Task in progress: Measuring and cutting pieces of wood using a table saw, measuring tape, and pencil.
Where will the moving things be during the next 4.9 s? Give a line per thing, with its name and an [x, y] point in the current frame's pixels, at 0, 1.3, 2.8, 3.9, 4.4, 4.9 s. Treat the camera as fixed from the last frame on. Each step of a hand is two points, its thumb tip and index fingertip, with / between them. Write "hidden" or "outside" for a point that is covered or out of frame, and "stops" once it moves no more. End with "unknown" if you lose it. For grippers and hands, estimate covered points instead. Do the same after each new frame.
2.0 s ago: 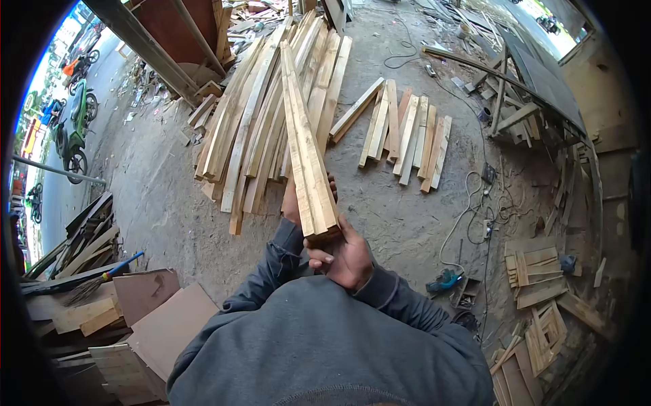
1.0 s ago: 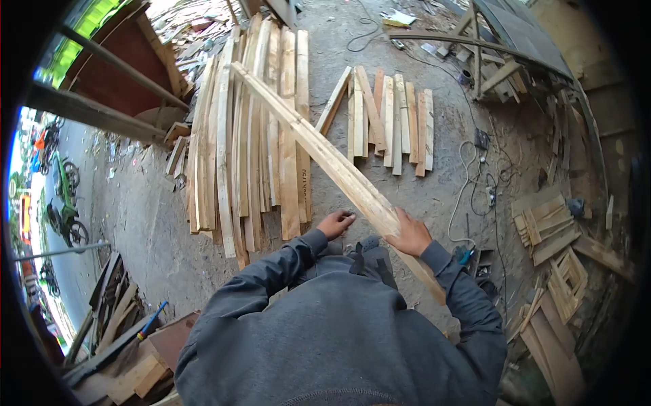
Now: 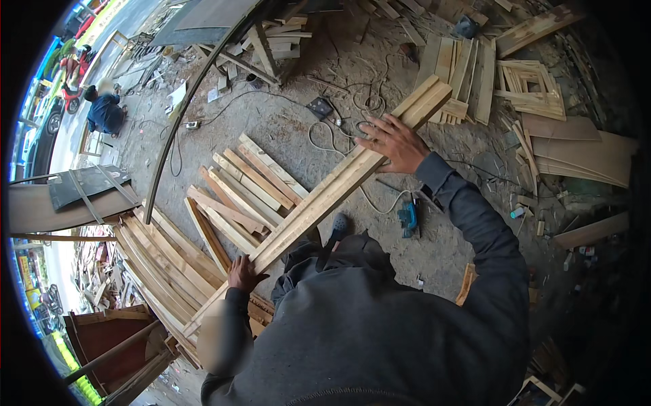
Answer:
long wooden beam bundle: [300, 221] outside outside [290, 52] stops
left hand: [266, 275]/[248, 259] outside/[309, 9] outside outside [307, 12]/[299, 17] outside
right hand: [374, 173]/[356, 139] outside outside unknown

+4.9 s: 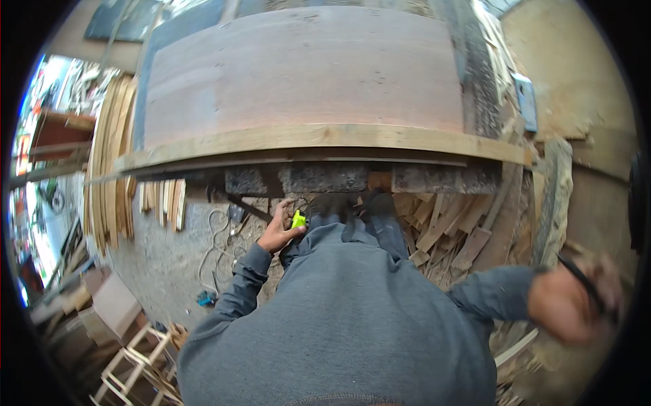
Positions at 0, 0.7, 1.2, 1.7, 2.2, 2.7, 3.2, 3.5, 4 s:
green tape measure: [298, 220] [434, 205] [462, 180] [454, 191] [373, 125] [392, 126] [382, 124] stops
black pencil: [584, 284] [449, 192] [487, 182] [479, 192] [526, 152] [539, 157] [490, 148] [456, 136] [454, 126]
left hand: [303, 228]/[294, 199] [442, 215]/[450, 163] [468, 190]/[464, 180] [458, 195]/[450, 184] [396, 127]/[382, 127] [395, 127]/[380, 127] [396, 126]/[382, 124] stops
right hand: [591, 279]/[600, 260] [439, 200]/[438, 198] [481, 179]/[478, 182] [476, 187]/[475, 188] [517, 146]/[516, 150] [541, 151]/[529, 144] [482, 142]/[482, 140] [449, 134]/[447, 128] [440, 127]/[439, 124]

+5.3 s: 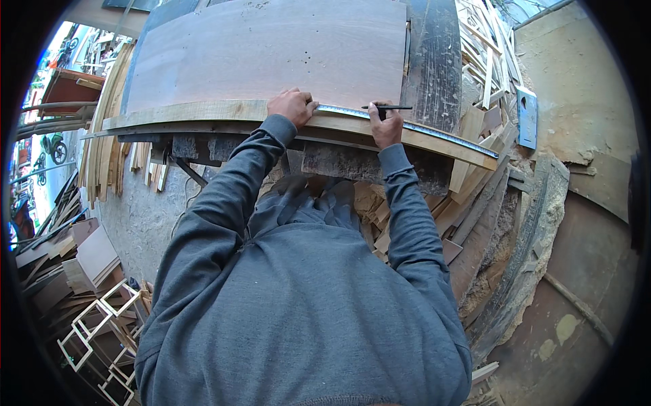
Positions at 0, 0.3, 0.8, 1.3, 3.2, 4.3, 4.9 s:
long wooden beam bundle: [313, 118] [313, 118] [313, 118] [313, 118] [313, 118] [308, 98] [331, 94]
right hand: [371, 106]/[373, 105] [371, 106]/[374, 106] [369, 107]/[372, 107] [369, 105]/[371, 104] outside [386, 247]/[389, 241] [434, 282]/[434, 278]

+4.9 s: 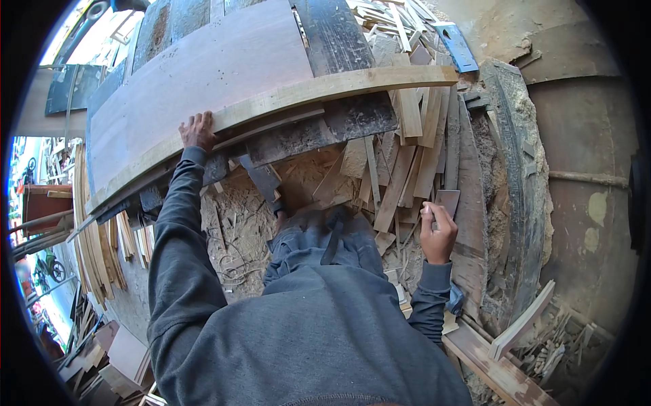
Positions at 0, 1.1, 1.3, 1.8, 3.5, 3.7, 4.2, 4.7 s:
long wooden beam bundle: [262, 104] [254, 105] [257, 108] [266, 123] [255, 69] stops
plywood saw sled: [198, 81] [198, 81] [198, 81] [198, 81] [200, 51] stops
left hand: [216, 128]/[209, 113] [219, 136]/[203, 114] [228, 138]/[208, 111] [237, 126]/[234, 107] [248, 88]/[229, 62] [245, 81]/[226, 61] [239, 77]/[224, 61] [244, 86]/[225, 62]
right hand: [429, 208]/[428, 204] [392, 170]/[391, 166] [404, 113]/[401, 115] [394, 79]/[399, 89] [371, 31]/[377, 45] stops

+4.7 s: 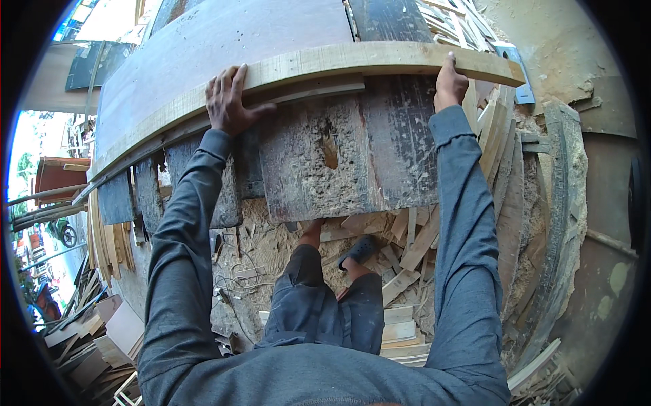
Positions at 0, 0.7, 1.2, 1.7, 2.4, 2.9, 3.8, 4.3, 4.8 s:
long wooden beam bundle: [290, 66] [291, 68] [290, 50] [286, 45] [281, 38] [280, 38] [281, 30] [282, 37] [285, 132]
plywood saw sled: [226, 41] [218, 35] [221, 23] [221, 19] [218, 17] [216, 20] [222, 10] [220, 17] [217, 86]
left hand: [270, 101]/[244, 66] [271, 104]/[248, 62] [269, 87]/[248, 47] [270, 80]/[248, 39] [270, 71]/[249, 33] [271, 70]/[249, 33] [269, 61]/[247, 28] [270, 68]/[248, 35] [279, 161]/[250, 119]
right hand: [450, 53]/[451, 72] [447, 58]/[448, 64] [441, 41]/[442, 49] [437, 35]/[441, 42] [436, 25]/[436, 32] [437, 23]/[436, 30] [434, 19]/[435, 27] [439, 25]/[440, 32] [465, 118]/[462, 116]

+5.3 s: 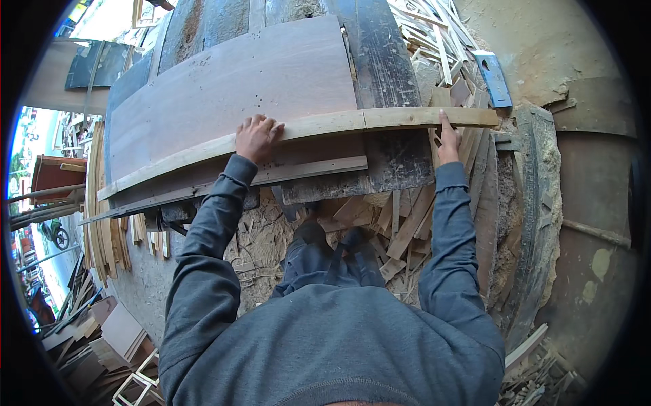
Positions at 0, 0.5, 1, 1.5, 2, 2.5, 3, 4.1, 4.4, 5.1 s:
long wooden beam bundle: [295, 128] [297, 136] [301, 152] [303, 151] [303, 112] [298, 85] [300, 84] [298, 82] [298, 75] [238, 77]
plywood saw sled: [236, 101] [236, 101] [236, 101] [236, 101] [241, 74] [238, 55] [241, 53] [238, 46] [237, 44] [236, 39]
left hand: [286, 135]/[273, 123] [287, 141]/[279, 128] [289, 149]/[278, 146] [296, 177]/[281, 140] [295, 139]/[277, 103] [293, 112]/[275, 75] [292, 113]/[277, 75] [291, 108]/[276, 71] [291, 101]/[275, 64] [287, 82]/[271, 50]
right hand: [438, 112]/[445, 119] [450, 120]/[447, 129] [446, 125]/[446, 132] [442, 135]/[441, 139] [436, 100]/[435, 104] [433, 74]/[433, 85] [437, 74]/[434, 82] [431, 72]/[431, 75] [430, 65]/[427, 68] [462, 121]/[457, 119]

